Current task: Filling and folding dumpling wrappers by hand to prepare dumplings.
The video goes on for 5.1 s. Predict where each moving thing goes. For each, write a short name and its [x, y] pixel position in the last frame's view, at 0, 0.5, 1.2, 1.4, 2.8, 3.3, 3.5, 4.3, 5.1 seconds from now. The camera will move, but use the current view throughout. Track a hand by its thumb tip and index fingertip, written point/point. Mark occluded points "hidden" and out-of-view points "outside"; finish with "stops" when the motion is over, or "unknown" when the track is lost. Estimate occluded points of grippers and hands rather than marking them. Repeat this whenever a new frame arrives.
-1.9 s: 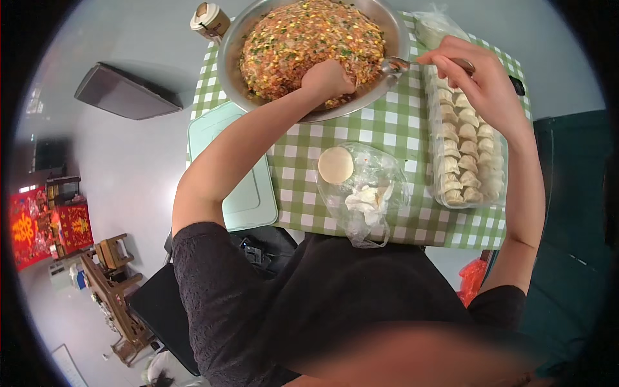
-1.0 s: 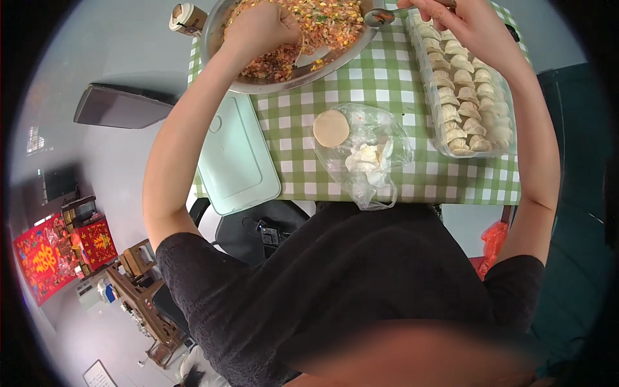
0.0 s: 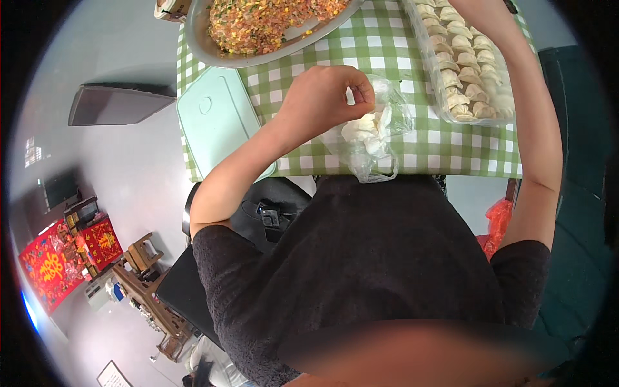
metal spoon: hidden hidden outside outside [239, 35] [237, 31] [270, 33] outside [273, 12]
left hand: [367, 106]/[363, 101] [358, 100]/[360, 95] [329, 81]/[334, 71] [317, 90]/[323, 83] [324, 94]/[322, 91] [326, 95]/[332, 86] [331, 100]/[336, 91] [333, 124]/[330, 110] [319, 110]/[315, 104]
right hand: outside outside outside outside [240, 26]/[242, 28] [243, 17]/[246, 21] [271, 20]/[275, 24] outside [284, 5]/[283, 5]

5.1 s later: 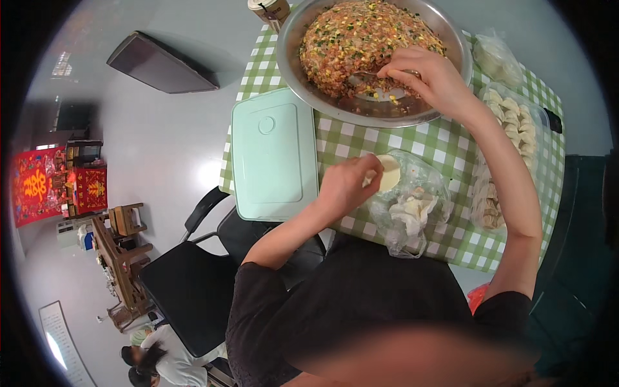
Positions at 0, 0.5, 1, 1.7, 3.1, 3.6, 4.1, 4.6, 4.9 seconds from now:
metal spoon: [379, 75] [391, 88] [415, 81] [383, 81] [344, 135] [342, 123] [360, 127] [344, 150] [355, 166]
round dumpling wrapper: [383, 171] [357, 159] [361, 155] [353, 149] [317, 114] [318, 114] [321, 117] [322, 124] [328, 137]
left hand: [375, 179]/[374, 173] [335, 144]/[346, 145] [344, 150]/[352, 140] [336, 145]/[346, 137] [305, 119]/[314, 100] [306, 120]/[314, 100] [307, 123]/[314, 102] [309, 130]/[314, 108] [313, 142]/[321, 120]
right hand: [393, 75]/[388, 72] [397, 90]/[394, 85] [419, 66]/[422, 76] [383, 67]/[382, 76] [367, 161]/[351, 148] [365, 145]/[351, 133] [375, 144]/[364, 132] [367, 175]/[350, 165] [384, 190]/[369, 185]

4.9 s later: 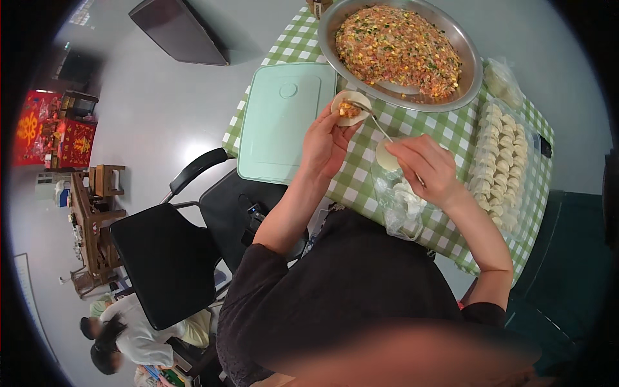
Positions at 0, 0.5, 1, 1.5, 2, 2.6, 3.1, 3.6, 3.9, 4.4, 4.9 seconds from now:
metal spoon: [380, 129] [418, 145] [418, 75] [422, 71] [425, 66] [438, 65] [450, 93] [445, 119] [461, 118] [442, 147] [462, 158]
round dumpling wrapper: [351, 108] [375, 118] [375, 131] [373, 132] [370, 125] [366, 112] [376, 105] [387, 110] [395, 108] [402, 104] [401, 112]
left hand: [336, 110]/[346, 94] [357, 113]/[370, 101] [365, 126]/[374, 117] [374, 134]/[374, 116] [369, 125]/[370, 109] [352, 103]/[364, 95] [362, 96]/[374, 88] [398, 112]/[393, 94] [401, 109]/[394, 89] [421, 117]/[400, 86] [409, 111]/[402, 93]
right hand: [400, 158]/[392, 144] [433, 163]/[430, 149] [432, 74]/[425, 74] [428, 57]/[423, 65] [445, 56]/[431, 61] [465, 59]/[451, 60] [486, 83]/[464, 87] [470, 123]/[459, 124] [485, 132]/[474, 128] [456, 173]/[456, 161] [477, 187]/[476, 177]

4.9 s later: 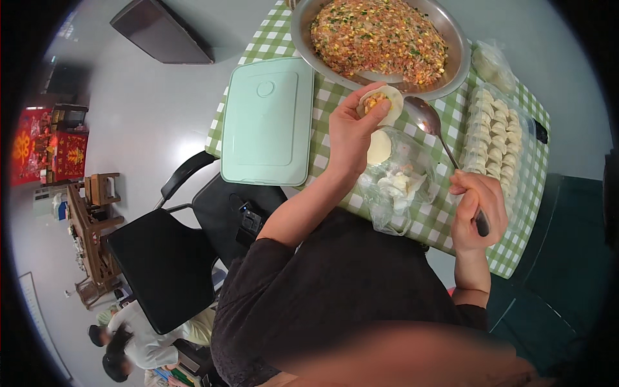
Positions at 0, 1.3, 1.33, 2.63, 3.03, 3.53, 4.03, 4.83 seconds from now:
metal spoon: [448, 153] [453, 81] stops
round dumpling wrapper: [381, 104] [383, 138] [385, 139] [413, 171] stops
left hand: [389, 103]/[382, 84] [383, 131]/[389, 122] [385, 131]/[391, 123] [420, 170]/[421, 160] [415, 164]/[420, 161] [417, 168]/[418, 163] [420, 178]/[420, 164] [418, 163]/[419, 157]
right hand: [464, 184]/[462, 174] [480, 83]/[481, 69] [480, 94]/[480, 81] [430, 169]/[428, 167] [428, 171]/[427, 169] stops

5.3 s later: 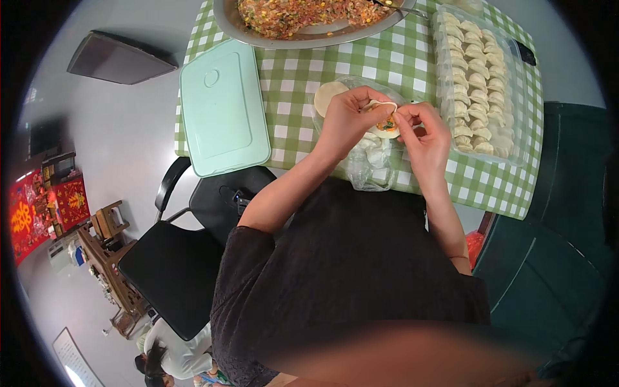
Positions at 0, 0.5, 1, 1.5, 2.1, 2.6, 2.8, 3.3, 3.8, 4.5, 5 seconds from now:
left hand: [390, 107]/[390, 102] [391, 114]/[397, 112] [387, 108]/[391, 106] [389, 115]/[390, 109] [385, 108]/[390, 106] [391, 115]/[391, 112] [390, 119]/[389, 114] [390, 115]/[390, 107] [386, 119]/[387, 110] stops

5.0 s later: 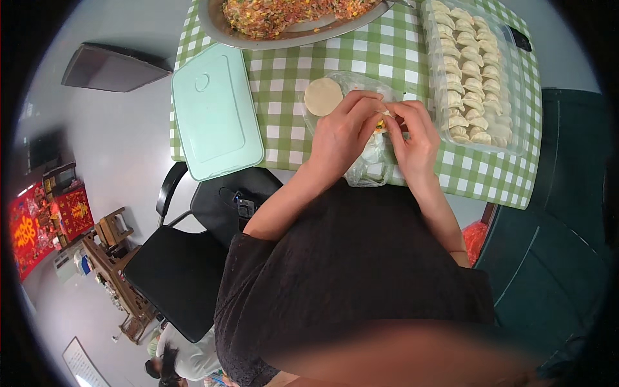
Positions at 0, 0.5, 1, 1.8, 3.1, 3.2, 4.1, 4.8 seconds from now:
round dumpling wrapper: [381, 119] [380, 116] [384, 114] [382, 108] stops
left hand: [377, 115]/[379, 108] [382, 123]/[386, 97] [384, 114]/[388, 94] stops
right hand: [387, 116]/[390, 107] [390, 115]/[391, 107] [394, 113]/[394, 106] [397, 127]/[398, 97] [388, 116]/[390, 98] [388, 116]/[390, 99] [392, 117]/[396, 109] [391, 119]/[394, 110]

